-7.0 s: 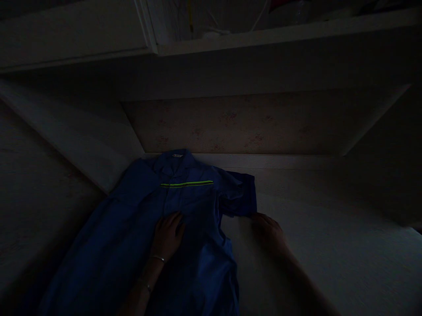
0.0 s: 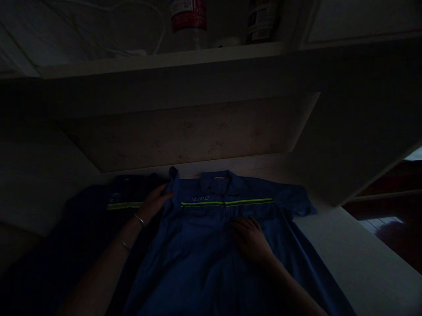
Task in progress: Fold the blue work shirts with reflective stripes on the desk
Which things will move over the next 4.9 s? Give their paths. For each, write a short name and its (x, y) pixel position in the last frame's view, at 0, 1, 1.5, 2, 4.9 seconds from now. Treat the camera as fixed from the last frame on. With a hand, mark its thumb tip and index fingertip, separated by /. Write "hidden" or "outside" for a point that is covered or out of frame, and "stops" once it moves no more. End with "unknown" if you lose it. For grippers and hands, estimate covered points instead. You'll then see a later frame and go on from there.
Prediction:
medium blue work shirt with thin reflective stripe: (226, 246) hidden hidden (236, 246) (235, 209)
left hand: (174, 192)/(174, 185) (200, 206)/(198, 199) (200, 206)/(198, 199) (199, 206)/(198, 199) (169, 184)/(171, 174)

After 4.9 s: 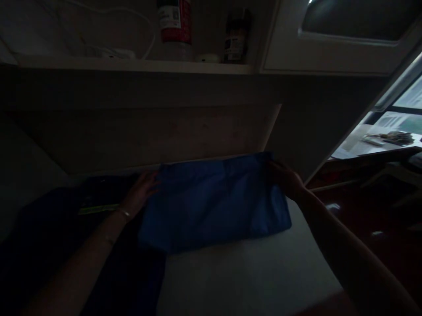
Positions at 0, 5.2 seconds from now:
medium blue work shirt with thin reflective stripe: (216, 202) (267, 192)
navy work shirt with reflective stripe and chest logos: (92, 241) (192, 246)
left hand: (153, 182)/(155, 172) (88, 237)/(84, 233)

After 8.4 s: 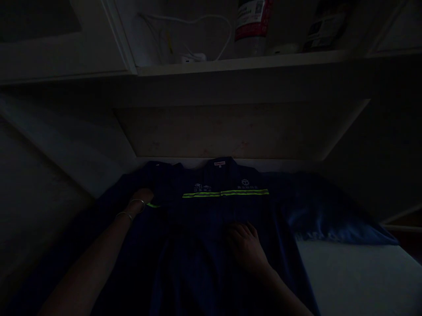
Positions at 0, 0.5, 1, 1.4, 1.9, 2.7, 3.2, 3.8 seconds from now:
navy work shirt with reflective stripe and chest logos: hidden (221, 244) (220, 245) (219, 242) (218, 242) (225, 235) stops
right hand: (230, 238)/(225, 232) (230, 237)/(225, 232) (230, 237)/(226, 233) (230, 237)/(227, 233) (231, 237)/(227, 234) (296, 198)/(294, 198) (286, 182)/(288, 183) (286, 175)/(288, 175)

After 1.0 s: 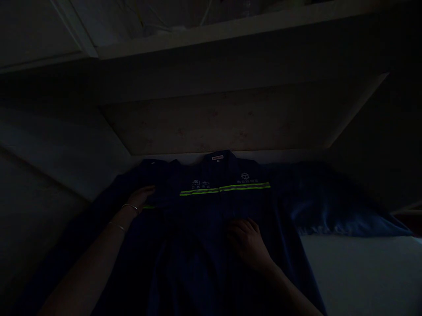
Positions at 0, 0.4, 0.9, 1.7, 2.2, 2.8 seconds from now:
navy work shirt with reflective stripe and chest logos: (221, 241) (220, 239) (218, 239) (226, 231) (230, 226) (230, 229)
left hand: (156, 189)/(154, 186) (159, 199)/(159, 199) (162, 192)/(161, 190) (194, 203)/(196, 195) (194, 202)/(195, 191) (195, 201)/(195, 191)
right hand: (231, 236)/(226, 231) (230, 235)/(226, 231) (231, 235)/(226, 232) (301, 191)/(298, 191) (289, 173)/(291, 175) (289, 167)/(291, 166)

